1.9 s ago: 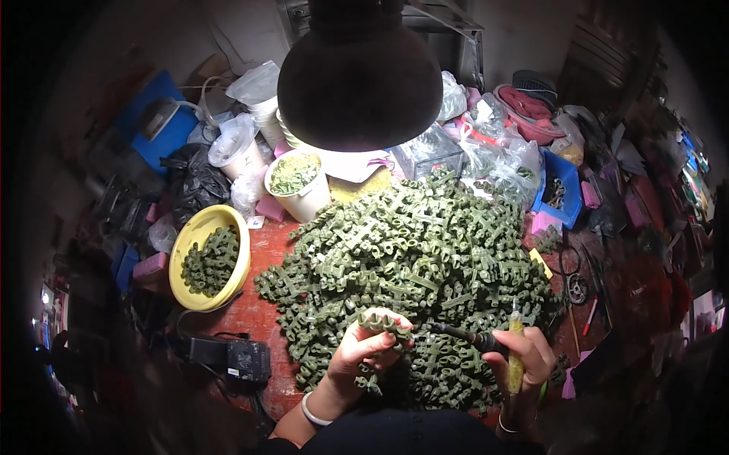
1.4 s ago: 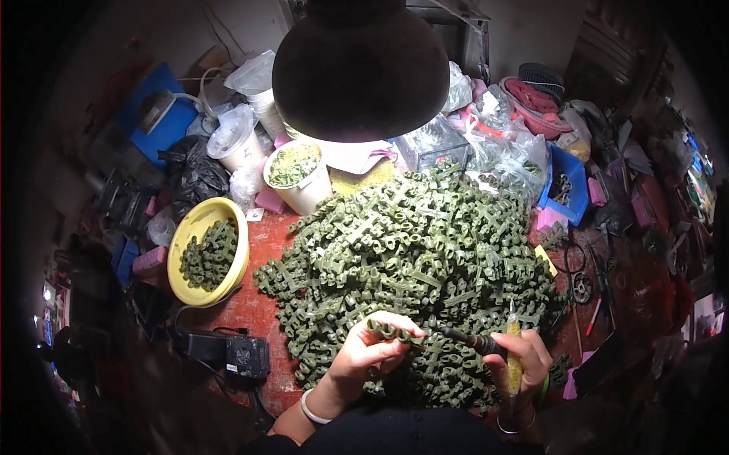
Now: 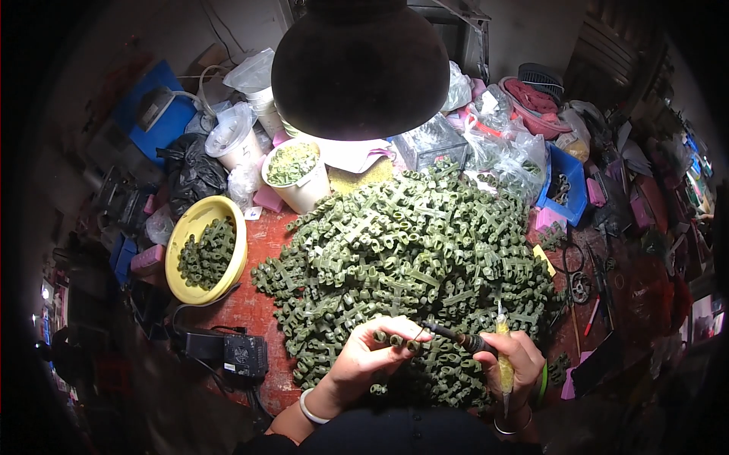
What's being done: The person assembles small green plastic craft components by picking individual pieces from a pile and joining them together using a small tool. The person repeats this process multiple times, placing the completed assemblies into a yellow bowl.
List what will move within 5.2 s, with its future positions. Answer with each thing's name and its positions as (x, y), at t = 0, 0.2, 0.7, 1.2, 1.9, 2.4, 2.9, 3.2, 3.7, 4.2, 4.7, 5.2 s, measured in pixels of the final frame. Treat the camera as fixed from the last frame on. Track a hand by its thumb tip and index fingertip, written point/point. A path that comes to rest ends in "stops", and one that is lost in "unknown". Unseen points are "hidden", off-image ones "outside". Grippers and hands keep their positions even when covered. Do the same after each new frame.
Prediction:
green plastic tube cluster piece: (396, 340) (396, 340) (394, 340) (392, 332) (406, 332) (412, 338) (420, 339) (413, 337) (419, 349) (417, 357) stops
black soldering iron: (464, 339) (463, 339) (461, 339) (586, 298) (580, 316) stops
yellow-handled craft knife: (503, 354) (502, 354) (501, 354) (581, 336) (558, 343) (486, 354) (480, 357) (483, 361) (485, 366) (489, 356) (489, 350) (486, 365)
left hand: (410, 352)/(419, 335) (411, 351)/(419, 337) (407, 352)/(417, 337) (407, 348)/(405, 325) (417, 349)/(421, 315) (421, 356)/(425, 321) (420, 356)/(427, 324) (422, 354)/(420, 321) (428, 361)/(435, 332) (430, 361)/(428, 345) stops
right hand: (472, 355)/(488, 336) (471, 354)/(487, 336) (470, 356)/(487, 337) (575, 321)/(593, 304) (552, 330)/(558, 306) (457, 351)/(465, 330) (454, 358)/(461, 336) (457, 360)/(467, 338) (453, 374)/(461, 355) (463, 357)/(470, 346) (467, 357)/(467, 348) (456, 365)/(464, 351)

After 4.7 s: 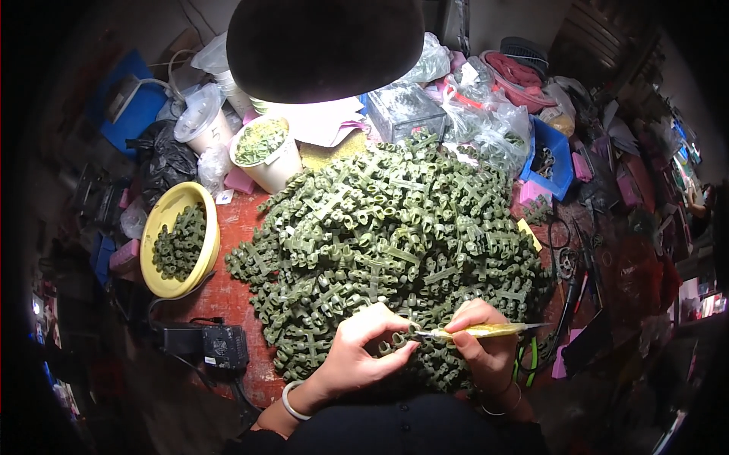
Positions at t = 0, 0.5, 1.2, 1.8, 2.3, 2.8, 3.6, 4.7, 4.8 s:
green plastic tube cluster piece: (398, 339) (398, 338) (399, 343) (406, 342) (404, 338) (387, 309) (396, 302) stops
yellow-handled craft knife: (476, 331) (474, 347) (485, 327) (466, 357) (465, 356) (482, 354) (473, 353) stops
left hand: (412, 345)/(411, 327) (409, 342)/(409, 325) (414, 353)/(415, 337) (410, 348)/(414, 331) (410, 345)/(411, 331) (393, 324)/(389, 298) (390, 326)/(388, 293) (386, 321)/(386, 289) (385, 320)/(385, 290)
right hand: (453, 339)/(453, 330) (442, 348)/(449, 333) (464, 331)/(462, 323) (422, 364)/(431, 341) (429, 366)/(437, 342) (444, 352)/(457, 332) (438, 356)/(444, 334) (445, 375)/(441, 347) (444, 370)/(443, 343)

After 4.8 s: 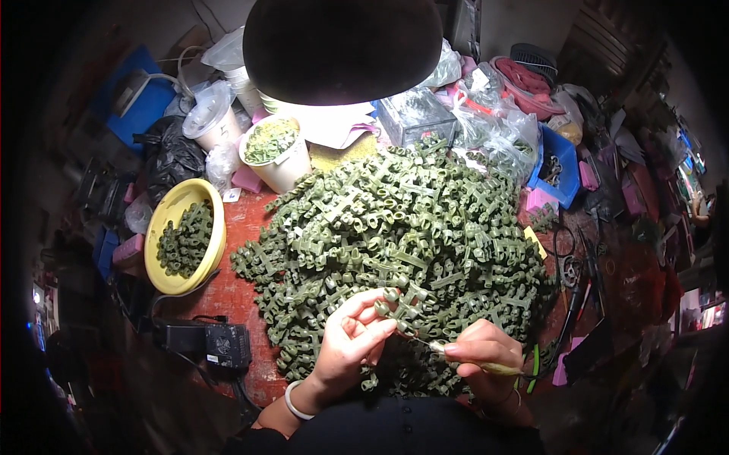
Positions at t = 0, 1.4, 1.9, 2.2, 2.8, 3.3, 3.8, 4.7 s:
green plastic tube cluster piece: (401, 305) (396, 301) (417, 321) (413, 319) (414, 326) stops
yellow-handled craft knife: (478, 362) (488, 351) (467, 342) (479, 335) (466, 349) (467, 350) (445, 366) (491, 342)
left hand: (391, 324)/(390, 293) (388, 324)/(387, 294) (406, 339)/(407, 308) (403, 336)/(403, 307) (406, 336)/(409, 304) (405, 334)/(405, 302) (401, 337)/(401, 308) (396, 329)/(409, 309)
right hand: (449, 375)/(448, 348) (457, 345)/(462, 326) (433, 347)/(445, 337) (453, 334)/(467, 317) (445, 350)/(450, 332) (443, 349)/(453, 330) (435, 376)/(425, 363) (468, 346)/(473, 338)

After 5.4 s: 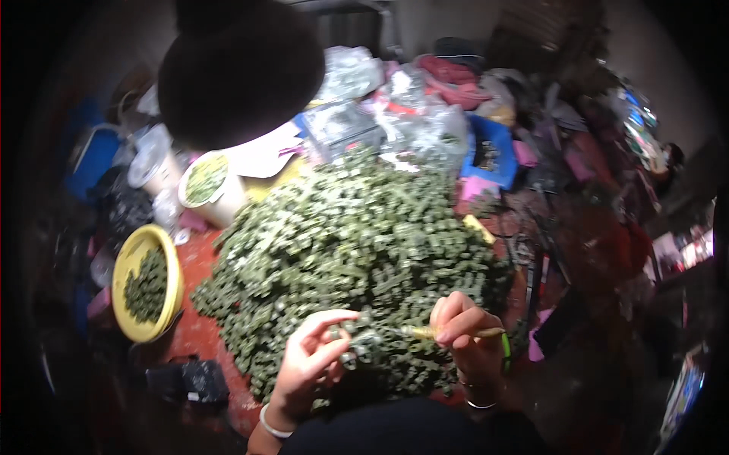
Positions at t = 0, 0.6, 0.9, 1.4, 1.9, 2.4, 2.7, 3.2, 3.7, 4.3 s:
green plastic tube cluster piece: (359, 340) (352, 319) (346, 313) (342, 312) (344, 313) (356, 323) stops
black soldering iron: (532, 281) (544, 270) (473, 321) (405, 333) (408, 333) (416, 319) stops
yellow-handled craft knife: (453, 333) (545, 289) (503, 305) (451, 317) (452, 319) (456, 312) stops
left hand: (348, 341)/(352, 315) (346, 335)/(343, 295) (337, 332)/(328, 294) (335, 331)/(324, 295) (338, 333)/(326, 295) (352, 348)/(350, 308) stops
right hand: (454, 343)/(439, 337) (536, 284)/(549, 268) (479, 329)/(488, 306) (413, 348)/(429, 321) (418, 346)/(433, 322) (423, 333)/(438, 312) stops

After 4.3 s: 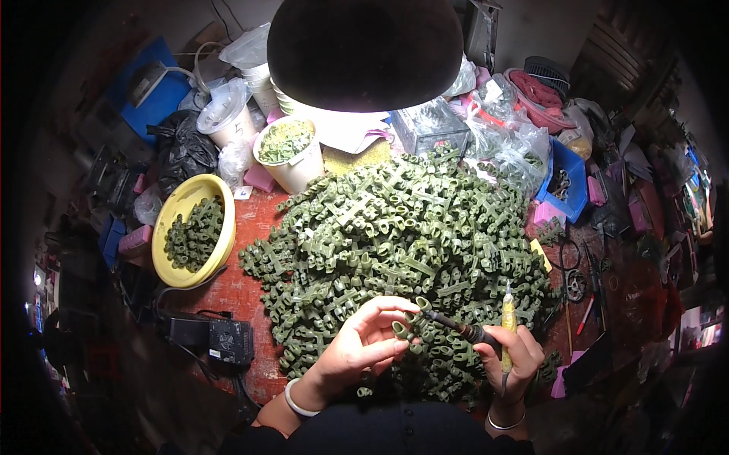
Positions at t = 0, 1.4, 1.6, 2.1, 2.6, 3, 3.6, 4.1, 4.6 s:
green plastic tube cluster piece: (415, 320) (417, 324) (400, 322) (395, 322) (399, 317) (400, 313) stops
black soldering iron: (470, 331) (510, 323) (579, 288) (573, 301) (578, 304) (578, 316) stops
yellow-handled craft knife: (508, 331) (539, 329) (582, 325) (574, 320) (578, 323) (492, 338) (479, 357) (478, 362) (467, 369)
left hand: (405, 347)/(412, 306) (408, 349)/(416, 310) (398, 350)/(404, 309) (388, 346)/(394, 303) (387, 337)/(397, 294) (381, 328)/(389, 290) (389, 330)/(394, 294) (387, 331)/(393, 293) (383, 330)/(388, 289)
right hand: (471, 346)/(490, 329) (508, 335)/(525, 322) (571, 316)/(582, 305) (559, 327)/(579, 302) (572, 323)/(586, 303) (493, 378)/(478, 324) (459, 352)/(472, 336) (448, 357)/(459, 342) (444, 376)/(454, 359)

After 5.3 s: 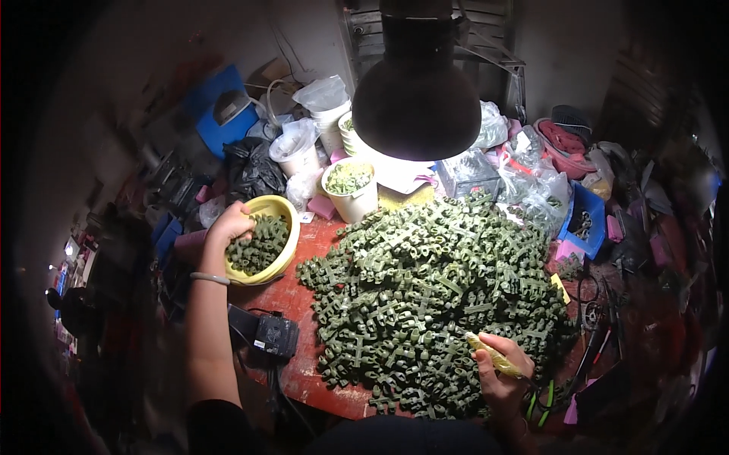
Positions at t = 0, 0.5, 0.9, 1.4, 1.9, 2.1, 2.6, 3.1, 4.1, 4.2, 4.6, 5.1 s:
yellow-handled craft knife: (496, 358) (490, 355) (501, 364) (494, 361) (509, 353) (510, 351) (507, 360) (503, 350) (501, 361) (502, 358) (511, 362) (507, 357)
green plastic tube cluster piece: hidden hidden (432, 323) (442, 340) (445, 332) (463, 336) (455, 339) (454, 342) (459, 349) (458, 350) (446, 339) (448, 342)
left hand: (250, 222)/(248, 211) (386, 273)/(377, 248) (412, 313)/(418, 299) (442, 347)/(450, 332) (447, 340)/(459, 324) (455, 342)/(469, 328) (457, 351)/(472, 333) (451, 351)/(463, 330) (448, 355)/(468, 331) (447, 356)/(467, 331) (458, 350)/(471, 330) (458, 356)/(471, 337)
right hand: (477, 353)/(483, 339) (474, 351)/(481, 337) (480, 360)/(488, 343) (467, 359)/(476, 344) (485, 350)/(493, 336) (491, 348)/(496, 334) (484, 356)/(491, 341) (489, 355)/(488, 344) (478, 365)/(486, 350) (478, 366)/(486, 352) (491, 362)/(497, 349) (487, 358)/(493, 347)

